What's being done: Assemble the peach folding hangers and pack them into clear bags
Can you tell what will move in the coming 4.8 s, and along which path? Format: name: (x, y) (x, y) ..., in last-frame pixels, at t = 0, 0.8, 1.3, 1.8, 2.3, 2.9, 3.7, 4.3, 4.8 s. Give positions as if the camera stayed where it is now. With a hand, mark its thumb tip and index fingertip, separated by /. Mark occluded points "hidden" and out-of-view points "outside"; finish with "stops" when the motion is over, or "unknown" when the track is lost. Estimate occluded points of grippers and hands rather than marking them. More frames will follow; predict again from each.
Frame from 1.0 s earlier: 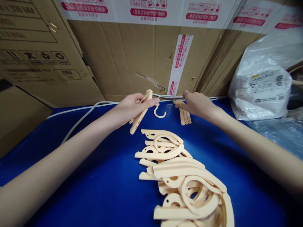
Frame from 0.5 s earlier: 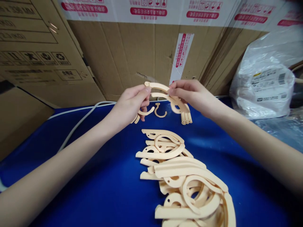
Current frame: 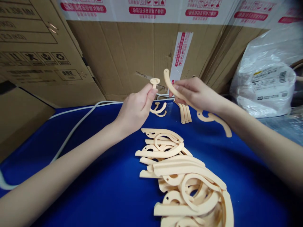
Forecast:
peach hanger arm: (179, 95) (192, 68) (165, 90) (192, 86) (195, 108) (190, 111) stops
peach hanger end clip: (215, 119) (163, 107) (148, 95) (124, 107) (130, 112) (128, 108) stops
peach hanger arm: (191, 169) (191, 169) (191, 169) (191, 169) (191, 169) (191, 169) (191, 169) (185, 169) (197, 127)
left hand: (153, 90)/(150, 104) (160, 86)/(163, 105) (152, 84)/(155, 95) (131, 97)/(132, 104) (138, 115)/(135, 103) (152, 117)/(158, 107) (155, 115)/(160, 113) (160, 144)/(150, 149) (172, 123)/(171, 128)
right hand: (173, 85)/(173, 96) (188, 71)/(196, 66) (166, 94)/(167, 97) (186, 84)/(187, 88) (197, 112)/(193, 111) (191, 111)/(185, 110) (167, 115)/(165, 116) (175, 179)/(180, 164) (177, 121)/(173, 118)

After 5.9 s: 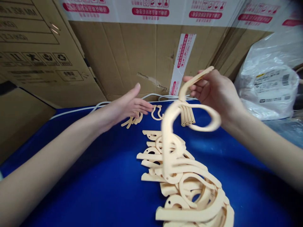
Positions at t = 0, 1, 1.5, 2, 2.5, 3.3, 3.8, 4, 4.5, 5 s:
peach hanger arm: (193, 80) (175, 103) (201, 109) (194, 114) (194, 116) (194, 114) stops
peach hanger arm: (166, 136) (143, 115) (147, 109) (149, 109) (148, 107) (179, 97) (210, 92) (204, 94) (189, 82) (185, 109)
peach hanger hook: (215, 123) (160, 122) (152, 112) hidden hidden (147, 120) (167, 112) (164, 114) stops
peach hanger end clip: (177, 153) (143, 129) hidden hidden hidden (180, 122) (242, 125) (238, 126) (151, 110) (160, 99)
left hand: (143, 87)/(148, 110) (161, 122)/(167, 115) (148, 120)/(157, 110) (149, 121)/(157, 113) (161, 100)/(151, 114) (158, 98)/(156, 109) (164, 100)/(165, 108) (166, 106)/(162, 113) (164, 94)/(167, 103) (159, 88)/(159, 100)
right hand: (196, 76)/(198, 74) (173, 104)/(173, 107) (194, 102)/(198, 104) (178, 107)/(191, 99) (180, 108)/(193, 105) (172, 96)/(172, 102) (196, 77)/(187, 85) (194, 79)/(182, 84) (196, 82)/(198, 78) (174, 95)/(174, 106)

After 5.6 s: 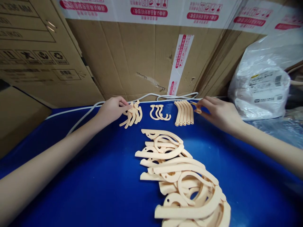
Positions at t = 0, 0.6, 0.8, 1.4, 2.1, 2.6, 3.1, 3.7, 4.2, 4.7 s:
peach hanger end clip: hidden hidden hidden hidden (177, 132) (126, 114) (125, 115) hidden hidden hidden
peach hanger arm: (180, 161) (180, 161) (180, 161) (177, 151) (196, 118) (220, 112) (224, 104) (181, 101) (179, 103) (206, 107)
peach hanger arm: hidden hidden hidden hidden (219, 186) (238, 145) (214, 144) (148, 111) (149, 113) (144, 109)
peach hanger hook: hidden hidden hidden hidden (194, 166) (281, 116) (274, 119) (166, 114) (168, 118) (157, 111)
peach hanger end clip: hidden hidden hidden hidden (206, 202) (252, 167) (214, 171) (148, 126) (149, 131) hidden
left hand: (132, 106)/(127, 107) (157, 129)/(156, 122) (157, 140)/(157, 127) (170, 147)/(161, 146) (175, 106)/(170, 122) (127, 100)/(119, 109) (132, 99)/(128, 100) (168, 115)/(168, 106) (170, 121)/(174, 113) (159, 117)/(163, 113)
right hand: (198, 110)/(198, 109) (198, 114)/(193, 114) (189, 131)/(186, 130) (177, 152)/(175, 152) (182, 112)/(176, 113) (200, 91)/(201, 103) (213, 79)/(206, 79) (182, 104)/(182, 99) (181, 105)/(182, 105) (197, 100)/(200, 108)

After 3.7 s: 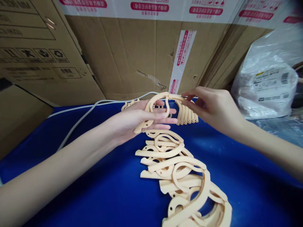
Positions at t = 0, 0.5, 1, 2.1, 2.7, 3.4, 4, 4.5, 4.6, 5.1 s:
peach hanger arm: (182, 99) (181, 101) (209, 106) (198, 112) stops
peach hanger arm: (148, 109) (150, 112) (145, 107) (158, 110) (184, 82) (182, 96) (193, 99) (179, 97) (179, 103) (196, 100)
peach hanger hook: (167, 112) (169, 117) (158, 110) (143, 110) (158, 112) (159, 106) (155, 110) (154, 111) stops
peach hanger end clip: (148, 124) (149, 130) hidden (160, 132) (190, 97) (190, 112) (220, 90) (161, 118) (163, 117) (156, 86)
left hand: (169, 114)/(169, 104) (171, 120)/(175, 112) (160, 116)/(164, 111) (153, 94)/(156, 99) (159, 90)/(156, 104) (161, 98)/(157, 106) (159, 105)/(152, 110) (166, 97)/(169, 105) (167, 94)/(171, 105) (155, 85)/(155, 100)
right hand: (184, 102)/(183, 98) (182, 104)/(184, 104) (199, 98)/(202, 107) (183, 98)/(186, 105) (184, 83)/(181, 84) (182, 96)/(181, 101) (189, 91)/(188, 94) (184, 101)/(184, 98) (180, 104)/(182, 102) (190, 88)/(188, 100)

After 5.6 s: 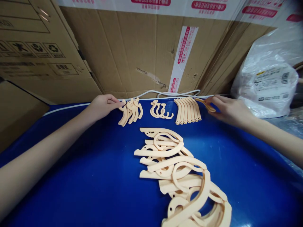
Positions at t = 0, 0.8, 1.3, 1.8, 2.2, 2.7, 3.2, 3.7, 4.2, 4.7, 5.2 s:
peach hanger arm: (206, 105) (197, 111) (198, 111) (198, 113) (198, 113) (198, 113) (198, 113) hidden hidden hidden hidden
peach hanger end clip: hidden hidden (155, 119) (167, 99) (155, 102) (129, 108) hidden hidden hidden hidden hidden
peach hanger arm: (164, 131) (164, 131) (169, 116) (181, 88) (176, 87) (211, 96) (185, 73) (178, 93) (192, 94) (181, 104) (184, 107)
peach hanger arm with hook: (163, 153) (163, 153) (171, 148) (211, 135) (221, 136) (225, 128) (142, 114) (142, 112) (164, 119) (162, 116) (170, 115)
left hand: (130, 101)/(120, 106) (150, 141)/(151, 126) (156, 117)/(150, 122) (153, 79)/(150, 92) (157, 79)/(154, 92) (131, 98)/(123, 107) (159, 96)/(161, 108) (162, 122)/(170, 109) (160, 119)/(166, 118) (159, 119)/(160, 117) (168, 122)/(169, 116)
right hand: (209, 109)/(206, 106) (200, 116)/(193, 115) (157, 116)/(158, 117) (166, 82)/(165, 83) (171, 87)/(171, 86) (192, 77)/(185, 89) (196, 73)/(204, 66) (178, 96)/(175, 96) (185, 88)/(185, 94) (178, 101)/(177, 95) (180, 99)/(176, 96)

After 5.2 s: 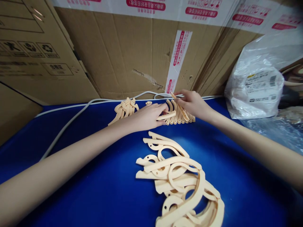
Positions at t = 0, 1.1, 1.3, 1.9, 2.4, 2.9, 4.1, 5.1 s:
peach hanger arm: (180, 108) (175, 105) (175, 105) (173, 105) (174, 104) (173, 104) hidden hidden
peach hanger arm with hook: (166, 116) (168, 114) (169, 115) (171, 115) (170, 116) (170, 116) (167, 105) (173, 86)
left hand: (164, 122)/(165, 117) (167, 125)/(166, 114) (167, 125)/(168, 114) (169, 125)/(168, 114) (168, 125)/(168, 114) (168, 124)/(168, 115) (177, 107)/(163, 109) (157, 82)/(151, 99)
right hand: (176, 100)/(173, 97) (174, 104)/(172, 100) (175, 106)/(172, 100) (176, 105)/(174, 98) (176, 105)/(174, 98) (175, 105)/(173, 98) (187, 116)/(186, 105) (176, 89)/(176, 94)

